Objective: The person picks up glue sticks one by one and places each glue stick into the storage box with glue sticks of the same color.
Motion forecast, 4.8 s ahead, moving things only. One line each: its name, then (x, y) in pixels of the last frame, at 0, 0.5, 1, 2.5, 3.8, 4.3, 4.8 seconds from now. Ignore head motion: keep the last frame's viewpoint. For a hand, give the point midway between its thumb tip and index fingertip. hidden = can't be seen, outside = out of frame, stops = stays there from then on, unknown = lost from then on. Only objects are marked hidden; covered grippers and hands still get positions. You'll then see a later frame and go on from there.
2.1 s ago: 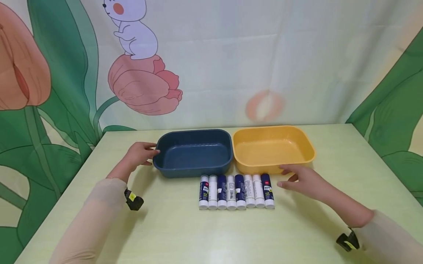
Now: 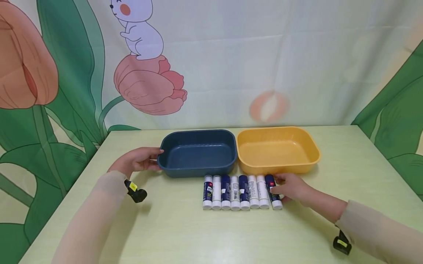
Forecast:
navy glue stick with white base: (273, 191) (275, 191) (280, 190) (281, 134) (253, 130) (248, 144) (246, 149)
right hand: (261, 178) (262, 178) (266, 176) (267, 126) (242, 125) (237, 140) (235, 146)

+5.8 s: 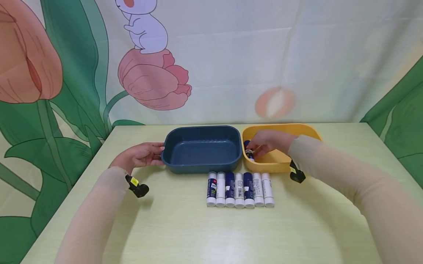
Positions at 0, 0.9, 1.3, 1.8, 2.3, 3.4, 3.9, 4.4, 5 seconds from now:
white glue stick: (268, 189) (268, 189) (268, 189) (268, 189) (268, 189) (272, 190) (277, 187) (276, 162) (267, 134)
right hand: (239, 148) (253, 133) (257, 157) (260, 175) (258, 176) (259, 178) (261, 175) (261, 151) (252, 129)

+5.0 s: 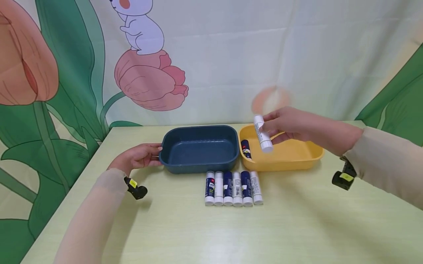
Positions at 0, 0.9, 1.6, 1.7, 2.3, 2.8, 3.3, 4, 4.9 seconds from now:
white glue stick: (263, 133) (239, 120) (229, 131) (226, 133) (219, 142) (215, 150) stops
right hand: (249, 128) (228, 116) (219, 125) (218, 127) (212, 136) (209, 143) (207, 146) (212, 116) (253, 133)

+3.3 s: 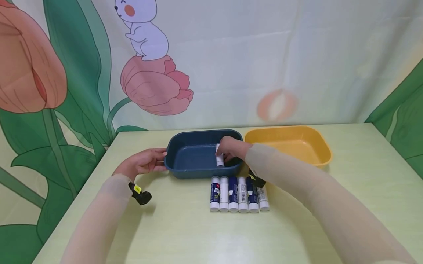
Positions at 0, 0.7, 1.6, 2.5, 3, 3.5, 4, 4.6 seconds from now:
right hand: (213, 150) (216, 120) (259, 137) (264, 174) (259, 180) (254, 181) stops

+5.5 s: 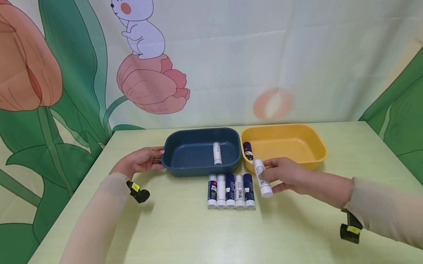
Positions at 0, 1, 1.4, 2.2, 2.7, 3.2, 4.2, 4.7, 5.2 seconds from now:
white glue stick with printed label: (263, 178) (248, 124) (237, 121) (228, 127) (224, 140) (223, 149) (217, 153) stops
right hand: (249, 167) (236, 120) (227, 118) (220, 123) (216, 135) (215, 145) (212, 138) (230, 127) (246, 149)

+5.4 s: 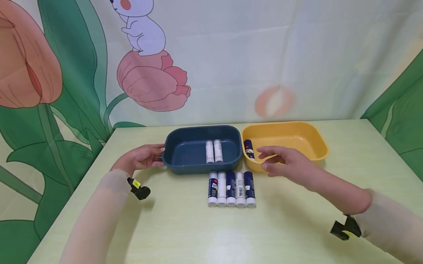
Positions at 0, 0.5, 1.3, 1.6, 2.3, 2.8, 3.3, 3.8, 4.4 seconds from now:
navy glue stick with white base: (250, 189) (250, 189) (250, 189) (251, 189) (257, 187) (270, 159) (272, 117) (266, 104) (260, 133)
right hand: (248, 157) (244, 174) (241, 177) (240, 177) (246, 174) (257, 148) (258, 112) (253, 102) (247, 131)

